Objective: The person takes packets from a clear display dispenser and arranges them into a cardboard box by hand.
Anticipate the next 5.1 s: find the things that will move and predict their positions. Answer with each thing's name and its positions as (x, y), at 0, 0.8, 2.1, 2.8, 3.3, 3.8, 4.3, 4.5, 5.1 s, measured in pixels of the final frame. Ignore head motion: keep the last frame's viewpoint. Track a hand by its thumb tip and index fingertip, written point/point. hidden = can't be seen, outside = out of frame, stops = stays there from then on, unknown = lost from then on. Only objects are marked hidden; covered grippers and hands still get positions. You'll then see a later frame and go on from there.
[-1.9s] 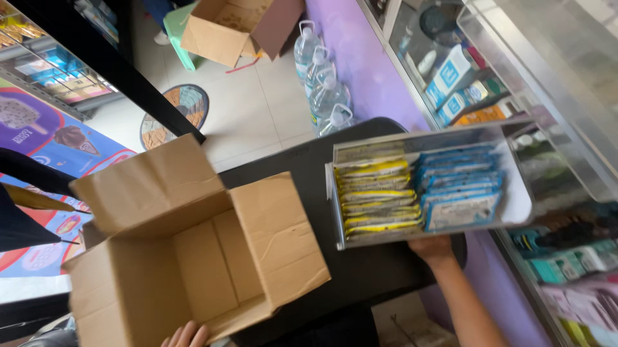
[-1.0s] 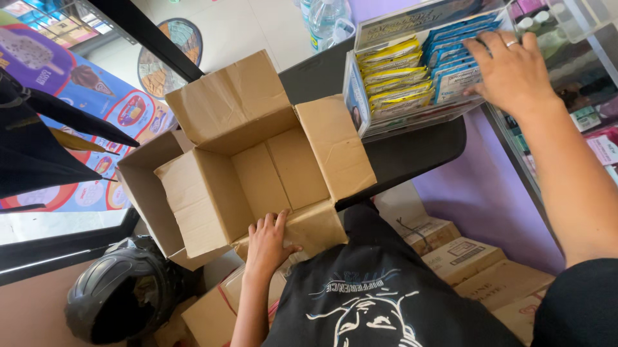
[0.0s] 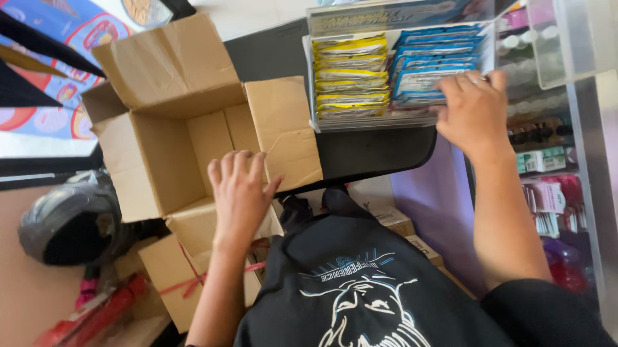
bunch of blue packets: (427, 87) (219, 124) (230, 176) (221, 174) (183, 143) (209, 152) (229, 158) (222, 170) (224, 187)
bunch of blue packets: hidden hidden hidden (433, 57) (189, 102) (188, 128) (233, 151) (225, 164) (221, 184)
left hand: (277, 173)/(261, 154) (219, 180)/(169, 127) (222, 177)/(222, 178) (211, 174)/(207, 172) (175, 195)/(185, 156) (193, 140)/(188, 118) (223, 163)/(224, 152) (212, 173)/(215, 165) (216, 197)/(211, 177)
right hand: (439, 106)/(442, 94) (232, 129)/(227, 111) (431, 78)/(450, 50) (435, 94)/(443, 84) (192, 116)/(203, 94) (219, 136)/(220, 132) (215, 135)/(217, 117) (335, 32)/(335, 9) (405, 11)/outside

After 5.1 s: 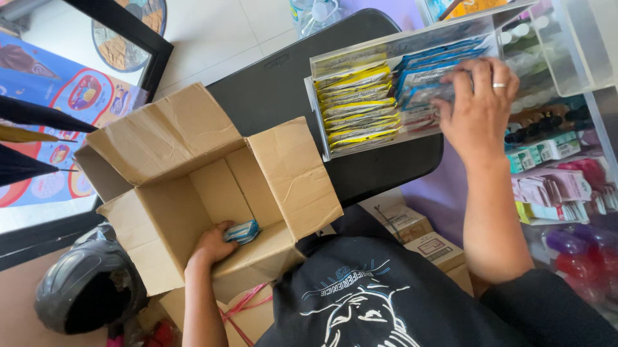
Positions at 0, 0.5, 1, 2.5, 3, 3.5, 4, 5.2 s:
bunch of blue packets: (245, 237) (252, 212) hidden (238, 218) stops
bunch of blue packets: (241, 229) (253, 202) hidden (257, 219) (256, 212) (266, 182) hidden (252, 216)
bunch of blue packets: (430, 92) (464, 172) (249, 152) (254, 212) (254, 205) (263, 174) hidden (251, 209)
bunch of blue packets: hidden hidden hidden (454, 101) (465, 105) (274, 155) (254, 185) (251, 201)
bunch of blue packets: hidden hidden hidden (476, 77) (476, 77) hidden hidden (461, 86)
left hand: (236, 243)/(232, 221) (241, 208)/(245, 193) (266, 192)/(266, 189) (247, 233)/(257, 206) (245, 226)/(257, 198) (254, 188)/(256, 170) (240, 183)/(240, 173) (232, 222)/(248, 197)
right hand: (439, 101)/(450, 86) (432, 179)/(476, 184) (262, 155)/(262, 147) (462, 119)/(474, 89) (479, 121)/(492, 108) (283, 172)/(294, 153) (244, 174)/(238, 166) (470, 112)/(485, 80)

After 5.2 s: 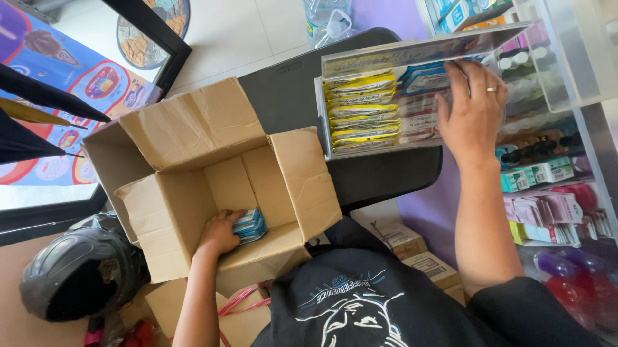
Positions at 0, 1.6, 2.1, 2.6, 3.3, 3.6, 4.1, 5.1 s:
bunch of blue packets: (247, 215) (255, 197) (244, 198) hidden hidden hidden hidden hidden
bunch of blue packets: (430, 77) (239, 140) (214, 183) (245, 203) (218, 205) (227, 217) (226, 210) (223, 192)
bunch of yellow packets: (365, 139) (365, 139) (365, 139) (365, 139) (365, 139) (365, 139) (341, 140) (205, 166)
left hand: (232, 238)/(244, 211) (249, 210)/(238, 197) (249, 213)/(241, 205) (231, 186)/(228, 178) (227, 232)/(222, 199) (225, 246)/(220, 213) (218, 233)/(220, 201) (230, 204)/(224, 172)
right hand: (441, 99)/(450, 69) (291, 156)/(281, 146) (234, 173)/(231, 169) (243, 197)/(239, 183) (296, 165)/(276, 130) (359, 128)/(361, 99) (345, 157)/(345, 144) (214, 165)/(211, 159)

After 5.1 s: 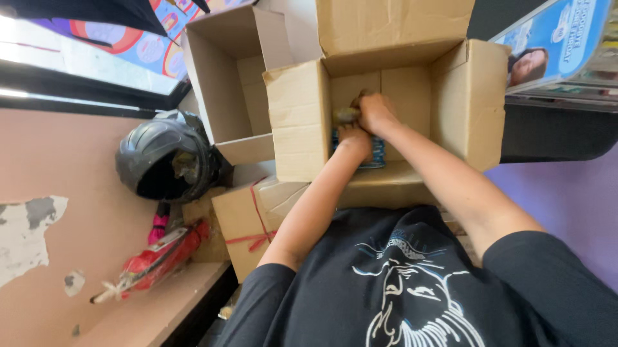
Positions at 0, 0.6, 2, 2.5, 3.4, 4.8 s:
bunch of yellow packets: (347, 116) (352, 136) (356, 145) (364, 132) hidden (362, 143)
bunch of yellow packets: hidden hidden (594, 83) (481, 110) (337, 117) (360, 130)
left hand: (364, 158)/(359, 125) (370, 150)/(365, 111) (348, 165)/(354, 136) (351, 156)/(351, 130) (355, 139)/(347, 121) (347, 164)/(355, 117)
right hand: (358, 116)/(354, 109) (368, 131)/(366, 125) (608, 99)/(615, 80) (506, 128)/(514, 108) (351, 123)/(347, 109) (610, 92)/outside

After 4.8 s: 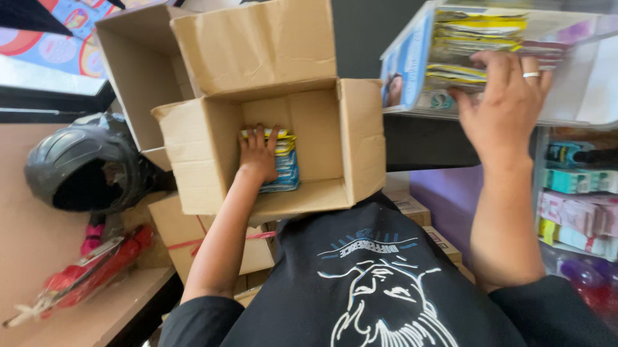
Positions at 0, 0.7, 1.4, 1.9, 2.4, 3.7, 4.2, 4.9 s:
bunch of yellow packets: (458, 75) (243, 110) (240, 127) (264, 128) (263, 128) hidden hidden hidden
bunch of yellow packets: hidden hidden hidden hidden (458, 34) (247, 114) (253, 121) (250, 136)
left hand: (271, 171)/(273, 124) (276, 159)/(280, 129) (281, 143)/(273, 121) (268, 154)/(261, 120) (260, 150)/(252, 120) (275, 149)/(270, 128) (279, 152)/(282, 119) (257, 170)/(244, 131)
right hand: (463, 98)/(481, 74) (287, 121)/(287, 108) (279, 136)/(273, 112) (318, 135)/(316, 121) (463, 76)/(471, 56) (272, 117)/(270, 100) (286, 119)/(284, 111) (447, 45)/(459, 23)

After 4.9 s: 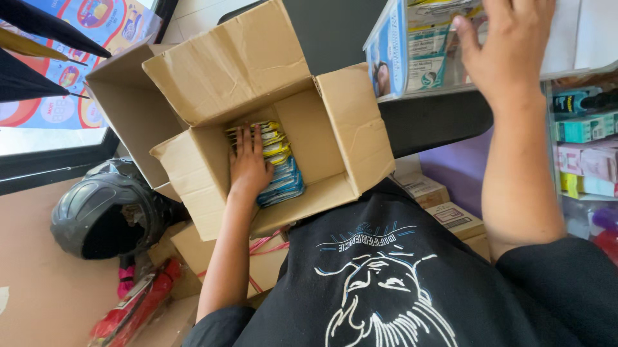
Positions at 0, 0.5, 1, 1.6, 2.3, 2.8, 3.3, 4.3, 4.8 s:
bunch of yellow packets: (261, 130) (267, 125) (262, 87) hidden hidden (243, 131) stops
bunch of yellow packets: (439, 10) (442, 10) (357, 25) (236, 75) (230, 99) stops
bunch of green and white packets: (427, 73) (427, 73) (427, 73) (427, 73) (427, 73) (427, 73) (427, 73) (481, 24) (485, 49)
left hand: (268, 164)/(255, 125) (270, 159)/(258, 119) (275, 116)/(274, 82) (288, 118)/(282, 94) (288, 117)/(279, 93) (394, 128)/(396, 106) (399, 129)/(415, 103) (367, 144)/(378, 126) (339, 144)/(345, 132)
right hand: (468, 36)/(482, 13) (470, 38)/(473, 12) (358, 81)/(356, 60) (264, 79)/(258, 66) (334, 88)/(335, 87) (392, 75)/(415, 41) (401, 83)/(434, 49) (466, 39)/(510, 18) (478, 57)/(501, 38)

